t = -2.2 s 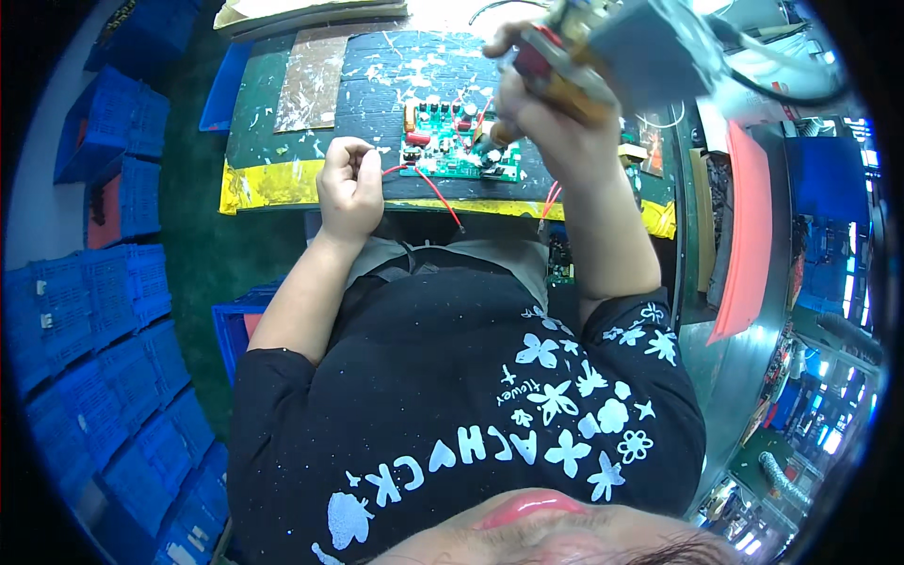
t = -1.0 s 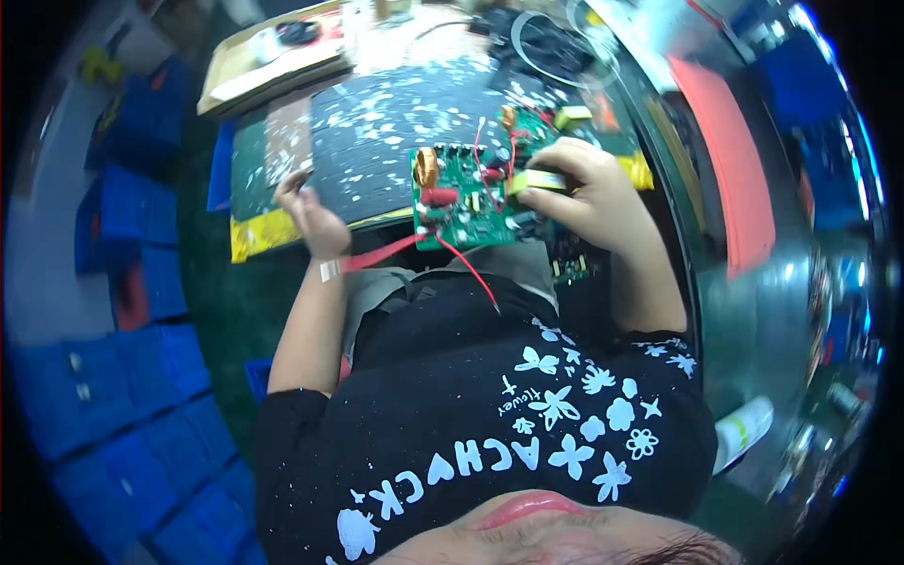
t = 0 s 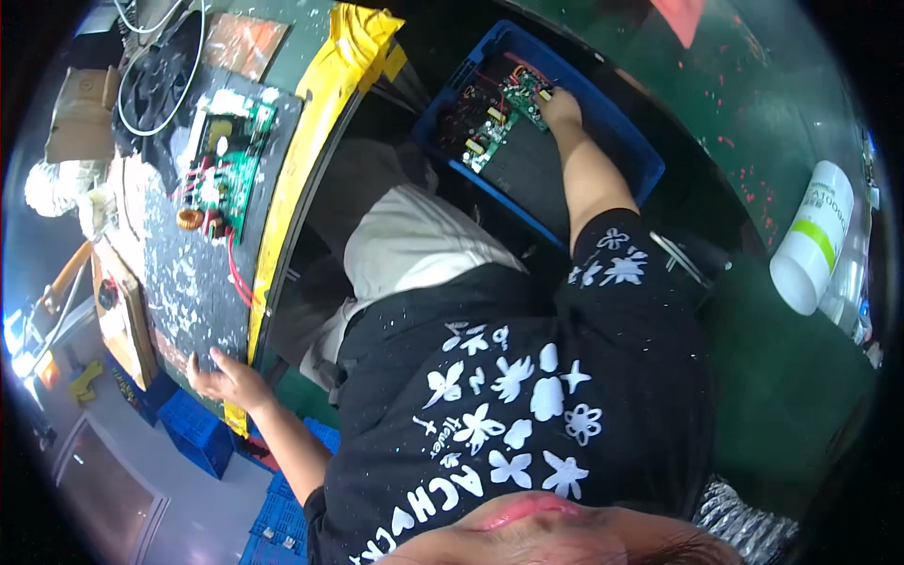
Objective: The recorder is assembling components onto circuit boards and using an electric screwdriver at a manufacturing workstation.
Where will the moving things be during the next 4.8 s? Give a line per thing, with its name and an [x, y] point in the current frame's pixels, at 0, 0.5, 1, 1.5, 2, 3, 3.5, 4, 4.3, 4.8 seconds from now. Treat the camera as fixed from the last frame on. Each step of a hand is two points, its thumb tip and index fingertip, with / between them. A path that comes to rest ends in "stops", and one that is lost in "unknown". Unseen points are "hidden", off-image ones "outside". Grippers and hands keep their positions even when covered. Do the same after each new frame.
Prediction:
green circuit board with red wires: [525, 93] [506, 86] [507, 86] [507, 79] [507, 79] [507, 79] hidden hidden hidden hidden
green circuit board with red wires: [226, 164] [226, 164] [226, 164] [226, 164] [222, 168] [205, 337] stops
corded dispensing gun with orange nozzle: [51, 294] [51, 294] [51, 294] [51, 294] [51, 294] [63, 294] [109, 406] [115, 383] [113, 400] [108, 379]
left hand: [212, 352]/[192, 357] [213, 361]/[193, 364] [213, 360]/[192, 363] [225, 345]/[197, 350] [230, 326]/[197, 335] [231, 327]/[199, 335] [233, 334]/[206, 336] stops
right hand: [534, 97]/[550, 96] [511, 89]/[528, 84] [509, 91]/[525, 84] [466, 104]/[476, 90] [237, 130]/[224, 104] [88, 285]/[75, 270] [140, 353]/[117, 350] [147, 338]/[134, 342] [142, 350]/[125, 361] [140, 335]/[125, 340]

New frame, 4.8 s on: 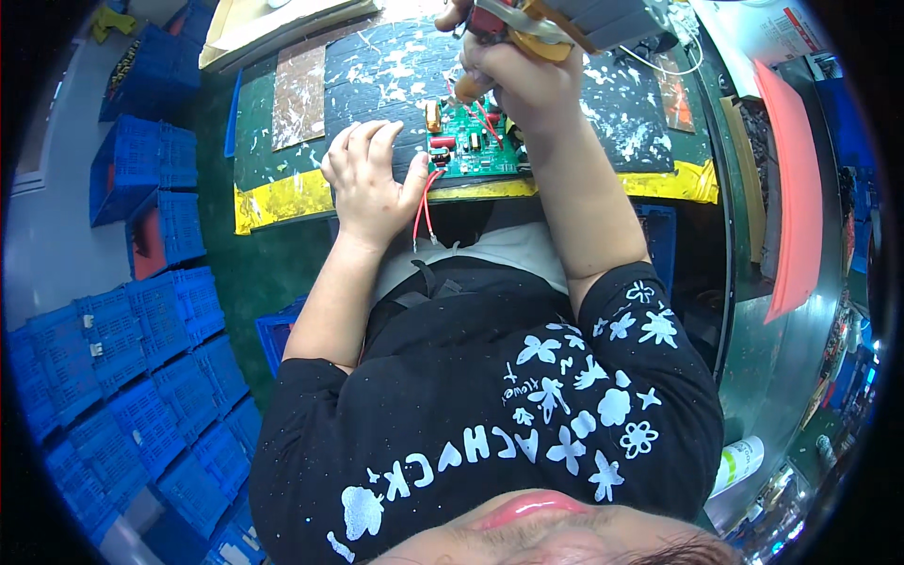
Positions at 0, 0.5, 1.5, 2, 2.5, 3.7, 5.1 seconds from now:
corded dispensing gun with orange nozzle: [530, 25] [537, 17] [540, 50] [540, 42] [535, 49] [532, 77] [449, 56]
right hand: [479, 52]/[451, 24] [483, 41]/[466, 4] [491, 87]/[467, 21] [502, 67]/[480, 9] [502, 86]/[472, 18] [501, 111]/[473, 39] [460, 88]/[438, 28]

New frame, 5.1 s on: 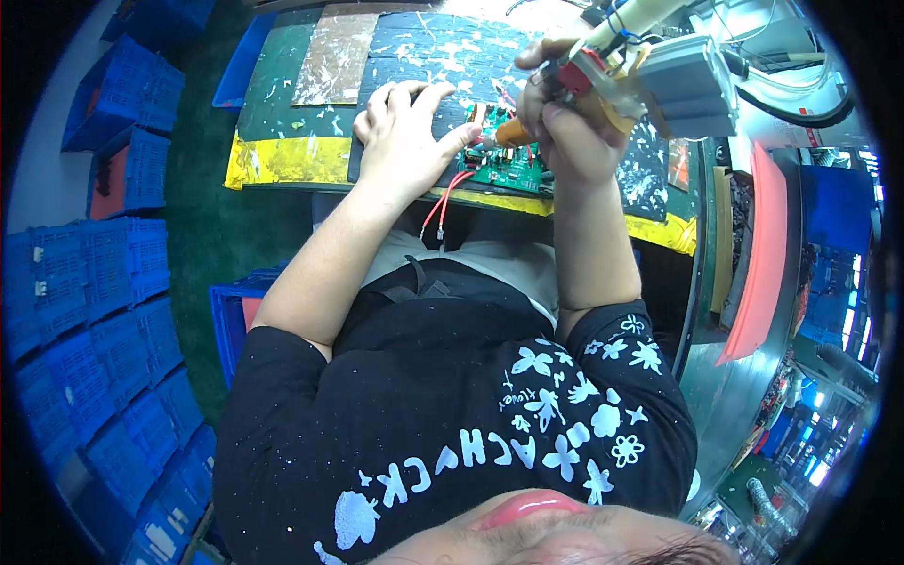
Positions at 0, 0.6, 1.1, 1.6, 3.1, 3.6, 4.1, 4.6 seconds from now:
corded dispensing gun with orange nozzle: [607, 88] [586, 97] [569, 92] [589, 97] [660, 123] [640, 95] [631, 81] [628, 67]
left hand: [472, 134]/[448, 91] [465, 119]/[429, 66] [462, 118]/[427, 69] unknown
right hand: [546, 104]/[550, 45] [516, 114]/[520, 39] [502, 116]/[505, 37] [529, 108]/[534, 49] [599, 129]/[616, 62] [590, 113]/[597, 49] [586, 84]/[582, 64] [576, 63]/[581, 28]

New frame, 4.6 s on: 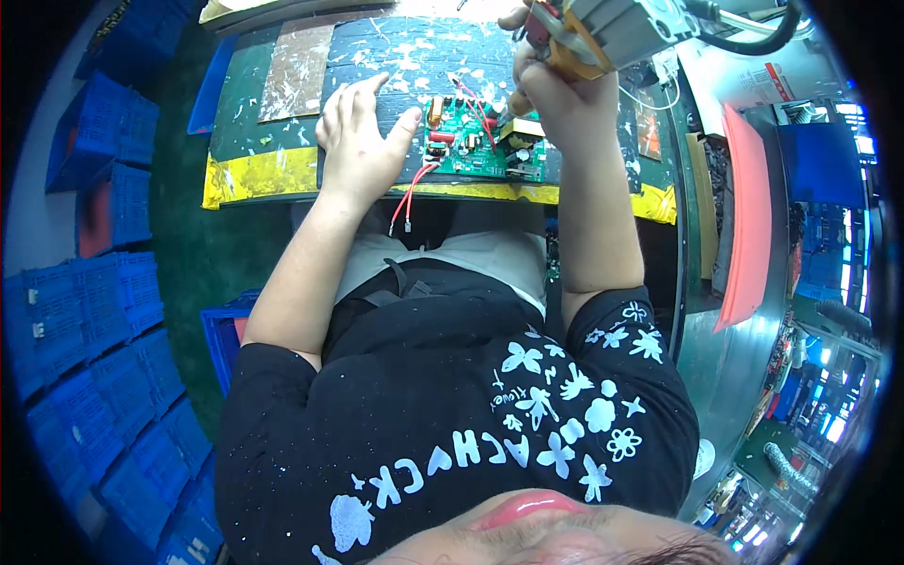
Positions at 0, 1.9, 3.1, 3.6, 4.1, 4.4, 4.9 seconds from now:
corded dispensing gun with orange nozzle: [572, 38] [587, 27] [572, 11] [586, 63] [590, 78] [595, 88] [595, 87]
right hand: [521, 43]/[519, 8] [540, 59]/[551, 5] [529, 39]/outside [534, 91]/[533, 32] [531, 107]/[532, 49] [534, 115]/[537, 59] [540, 113]/[540, 56]

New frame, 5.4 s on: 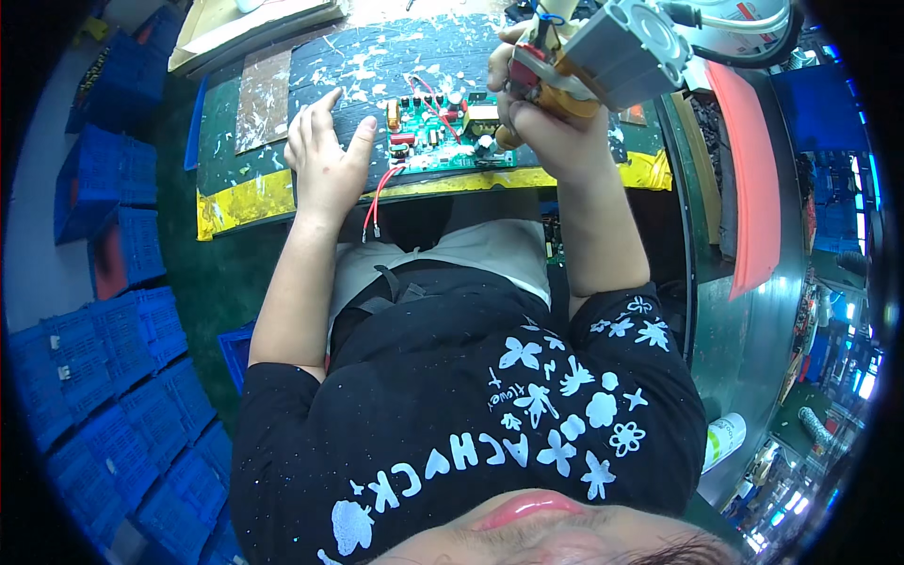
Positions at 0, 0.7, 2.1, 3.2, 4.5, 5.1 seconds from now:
green circuit board with red wires: [451, 134] [451, 134] [564, 298] [538, 278] hidden hidden
corded dispensing gun with orange nozzle: [562, 79] [457, 17] hidden hidden hidden hidden
left hand: [370, 127]/[335, 94] [374, 125]/[337, 91] [332, 108]/[304, 86] [323, 106]/[294, 84] [328, 409]/[316, 421] [384, 426]/[354, 425]
right hand: [514, 107]/[503, 38] outside [569, 310]/[578, 309] [534, 297]/[545, 296] [429, 156]/[421, 145] [430, 145]/[427, 134]

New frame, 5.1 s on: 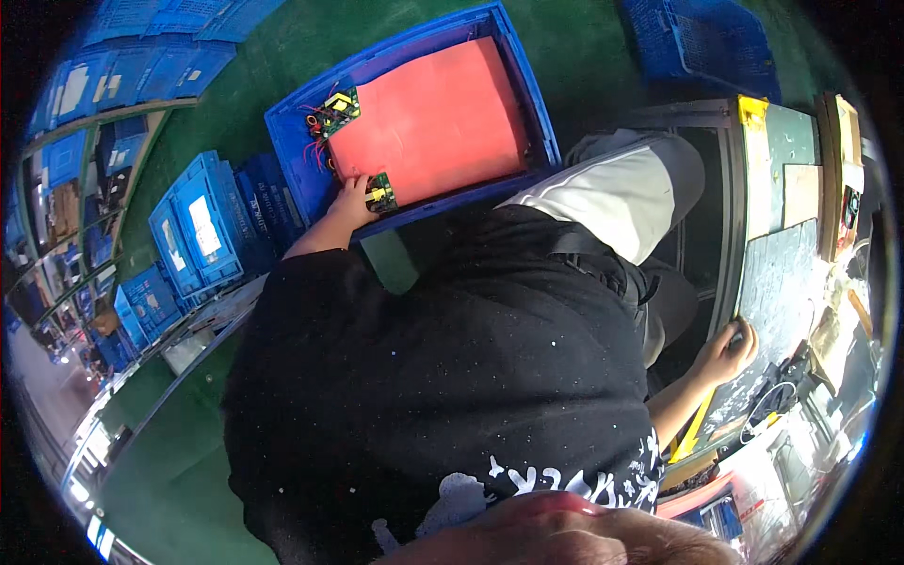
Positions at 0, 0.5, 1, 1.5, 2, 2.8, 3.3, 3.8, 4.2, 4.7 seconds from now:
green circuit board with yellow transformer: [374, 195] [374, 189] [351, 177] [363, 150] [363, 147] [363, 147] [372, 148] [353, 140] [332, 153] [410, 133]
green circuit board with yellow transformer: [336, 112] [336, 112] [336, 112] [336, 112] [336, 108] [343, 112] [336, 113] [344, 108] [330, 114] [472, 83]
left hand: [375, 216]/[364, 177] [374, 209]/[368, 180] [351, 184]/[349, 164] [359, 166]/[359, 138] [366, 119]/[339, 110] [352, 113]/[325, 104] [363, 116]/[326, 106] [338, 113]/[320, 105] [325, 118]/[313, 111] [426, 88]/[436, 58]
right hand: [739, 323]/[744, 319] [739, 322]/[746, 319] [738, 322]/[744, 319] [737, 321]/[744, 318] [738, 322]/[745, 319] [738, 327]/[745, 324] [738, 326]/[746, 324] [737, 327]/[742, 324] [735, 321]/[741, 316] [663, 282]/[688, 255]

